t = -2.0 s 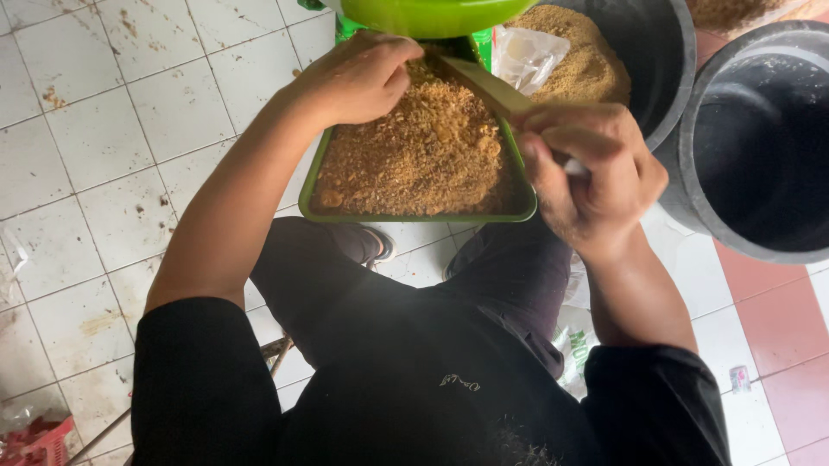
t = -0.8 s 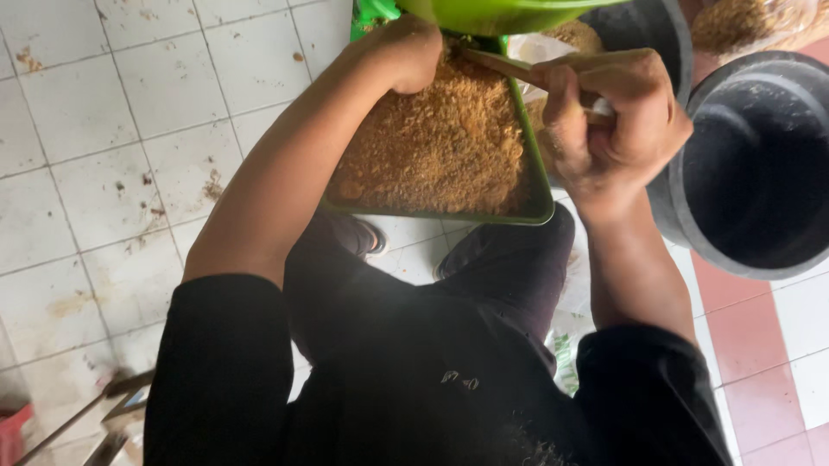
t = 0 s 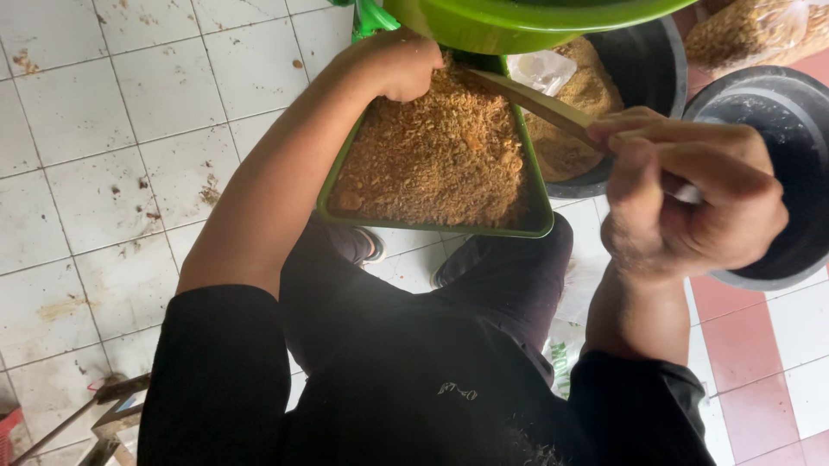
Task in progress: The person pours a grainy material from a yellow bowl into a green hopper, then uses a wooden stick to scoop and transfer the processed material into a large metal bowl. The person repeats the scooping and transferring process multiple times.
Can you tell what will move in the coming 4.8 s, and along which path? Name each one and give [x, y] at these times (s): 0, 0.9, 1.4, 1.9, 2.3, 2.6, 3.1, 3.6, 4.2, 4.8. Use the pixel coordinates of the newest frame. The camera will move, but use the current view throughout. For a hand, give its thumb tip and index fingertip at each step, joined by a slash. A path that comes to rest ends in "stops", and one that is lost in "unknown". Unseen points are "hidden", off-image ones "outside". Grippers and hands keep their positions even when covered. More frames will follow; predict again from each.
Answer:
flat wooden stick: [541, 106] [513, 91] [521, 100] [516, 74] [539, 97] [541, 84] [514, 87] [556, 108] [520, 102] [533, 97]
left hand: [398, 87]/[423, 82] [412, 77]/[442, 70] [416, 60]/[445, 53] [415, 68]/[450, 61] [411, 69]/[440, 46] [412, 72]/[441, 38] [414, 61]/[445, 37] [419, 79]/[419, 80] [427, 76]/[432, 77] [440, 64]/[450, 64]
right hand: [609, 139]/[628, 141] [540, 109]/[579, 129] [539, 120]/[561, 137] [561, 78]/[586, 99] [571, 125]/[598, 142] [585, 97]/[604, 108] [544, 130]/[567, 131] [639, 184]/[661, 175] [561, 164]/[589, 163] [599, 152]/[615, 154]

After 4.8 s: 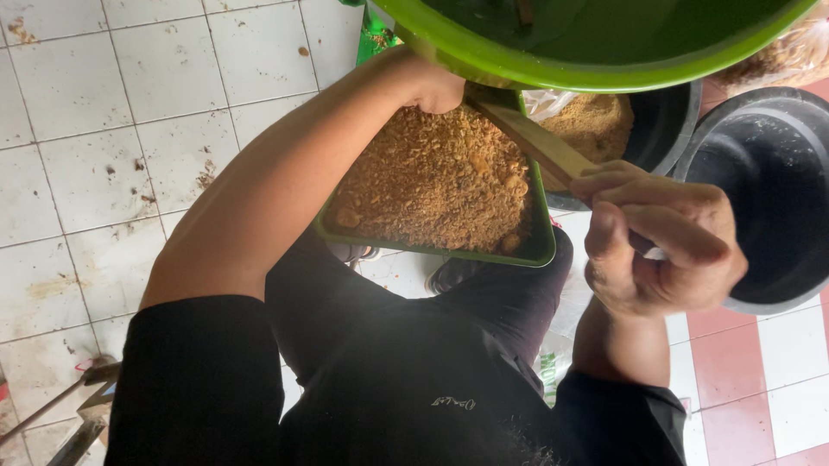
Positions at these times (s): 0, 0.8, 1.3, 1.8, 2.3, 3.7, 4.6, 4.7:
flat wooden stick: [544, 148] [527, 155] [543, 167] [544, 173] [542, 167] [529, 148] [560, 175] [574, 194]
left hand: [450, 80]/[459, 80] [443, 76]/[460, 72] [443, 78]/[462, 71] [442, 82]/[465, 73] [441, 80]/[471, 64] [415, 94]/[418, 100] [429, 92]/[460, 80] [433, 101]/[450, 98]
right hand: [609, 215]/[625, 216] [559, 226]/[587, 230] [575, 219]/[607, 222] [589, 223]/[621, 232] [580, 210]/[610, 216] [574, 215]/[599, 215] [650, 270]/[672, 251] [687, 281]/[714, 270]

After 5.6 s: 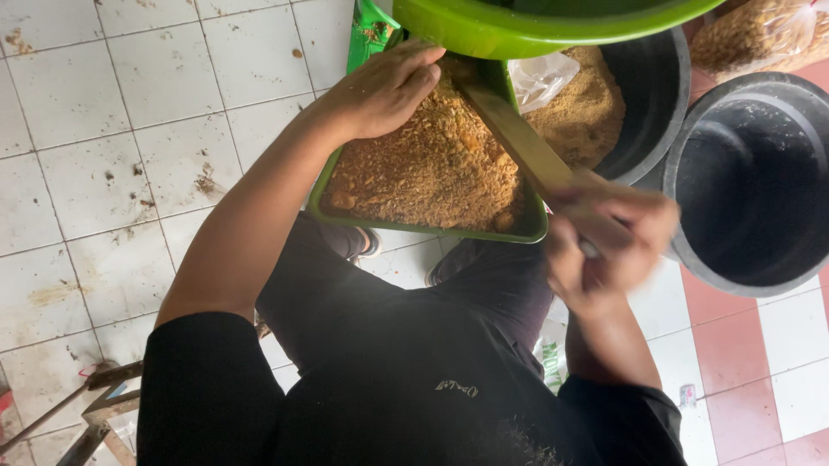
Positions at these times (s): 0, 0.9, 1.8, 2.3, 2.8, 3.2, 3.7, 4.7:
flat wooden stick: [521, 142] [505, 146] [502, 143] [513, 165] [526, 180] [504, 134] [504, 157] [496, 135]
left hand: [433, 67]/[433, 48] [414, 70]/[424, 46] [421, 85]/[432, 61] stops
right hand: [550, 222]/[574, 216] [516, 214]/[542, 213] [519, 232]/[549, 234] [525, 246]/[554, 247] [524, 254]/[557, 258] [514, 209]/[545, 221] [520, 219]/[547, 223] [506, 213]/[534, 212]

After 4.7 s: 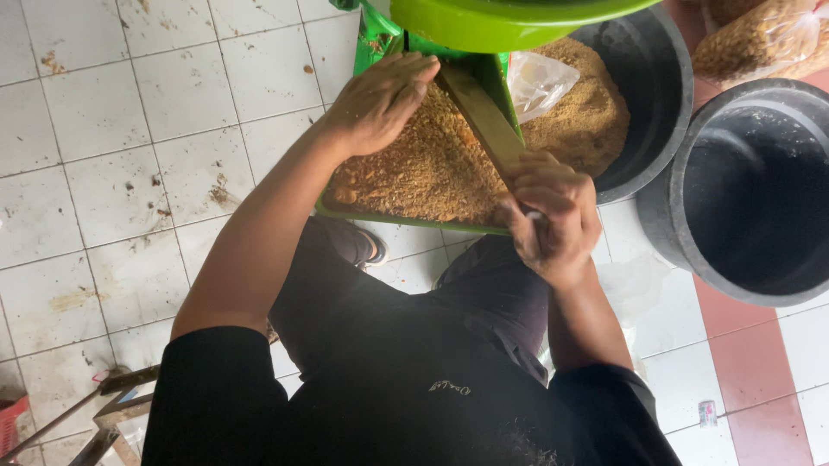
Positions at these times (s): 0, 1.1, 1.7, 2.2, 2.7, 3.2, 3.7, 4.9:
flat wooden stick: [487, 124] [502, 128] [508, 130] [509, 126] [531, 149] [512, 126] [508, 111] [517, 126]
right hand: [499, 200]/[525, 197] [512, 205]/[541, 207] [532, 205]/[564, 210] [537, 190]/[564, 197] [579, 226]/[606, 229] [539, 186]/[573, 187] [542, 176]/[572, 180] [533, 186]/[564, 177]

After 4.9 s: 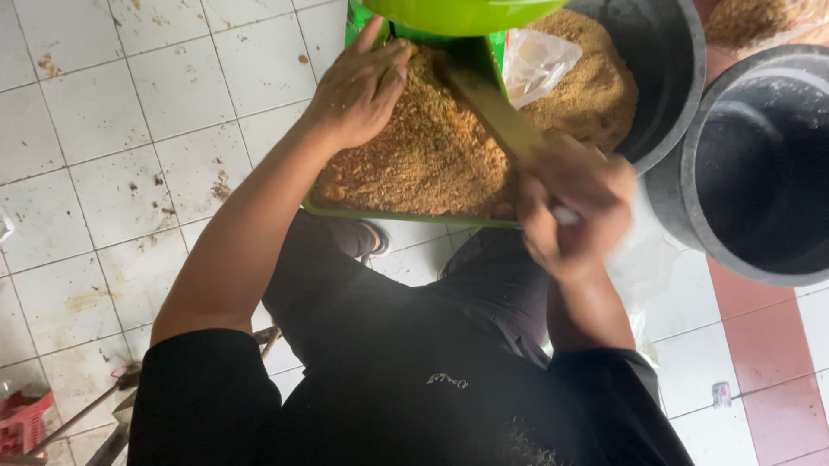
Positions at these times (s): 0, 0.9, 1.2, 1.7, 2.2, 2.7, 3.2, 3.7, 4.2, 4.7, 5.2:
flat wooden stick: [499, 116] [515, 146] [505, 137] [544, 152] [522, 120] [531, 144] [527, 143] [505, 118] [486, 106] [531, 162] [514, 157]
left hand: [398, 62]/[402, 44] [398, 69]/[403, 52] [400, 56]/[403, 57] [422, 64]/[423, 57] [412, 69]/[419, 56] [422, 68]/[428, 59] [417, 67]/[421, 59] [431, 70]/[437, 68] [424, 60]/[429, 60] [434, 60]/[438, 65] [385, 53]/[387, 60]
right hand: [519, 180]/[551, 170] [545, 220]/[580, 218] [543, 204]/[579, 203] [615, 231]/[654, 219] [554, 187]/[583, 189] [598, 238]/[686, 223] [560, 204]/[591, 206] [536, 180]/[566, 190] [498, 182]/[520, 189] [588, 261]/[614, 252] [542, 215]/[561, 228]

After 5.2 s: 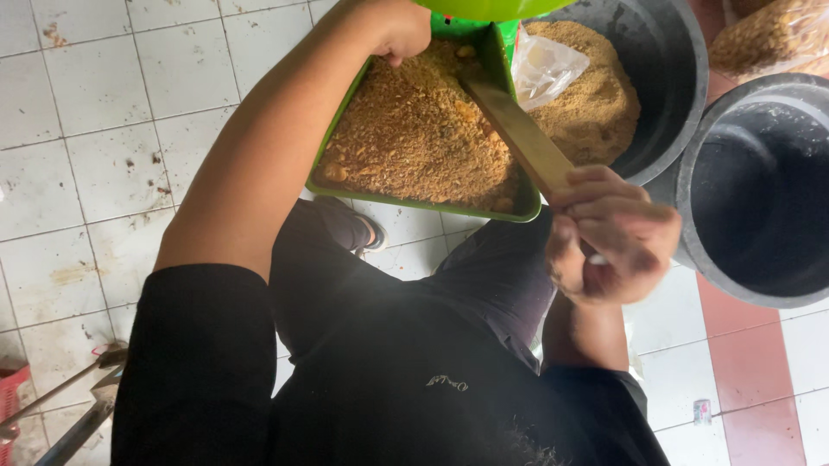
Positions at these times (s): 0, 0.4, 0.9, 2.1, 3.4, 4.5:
flat wooden stick: [522, 136] [503, 92] [527, 132] [543, 143] [519, 118] [512, 123]
left hand: [397, 38]/[398, 45] [413, 38]/[413, 47] [413, 41]/[412, 51] [427, 50]/[426, 62] [405, 38]/[410, 47] [416, 45]/[426, 48]
right hand: [545, 197]/[564, 210] [526, 177]/[550, 184] [566, 219]/[594, 214] [583, 228]/[617, 219] [523, 192]/[555, 189] [529, 180]/[558, 184]

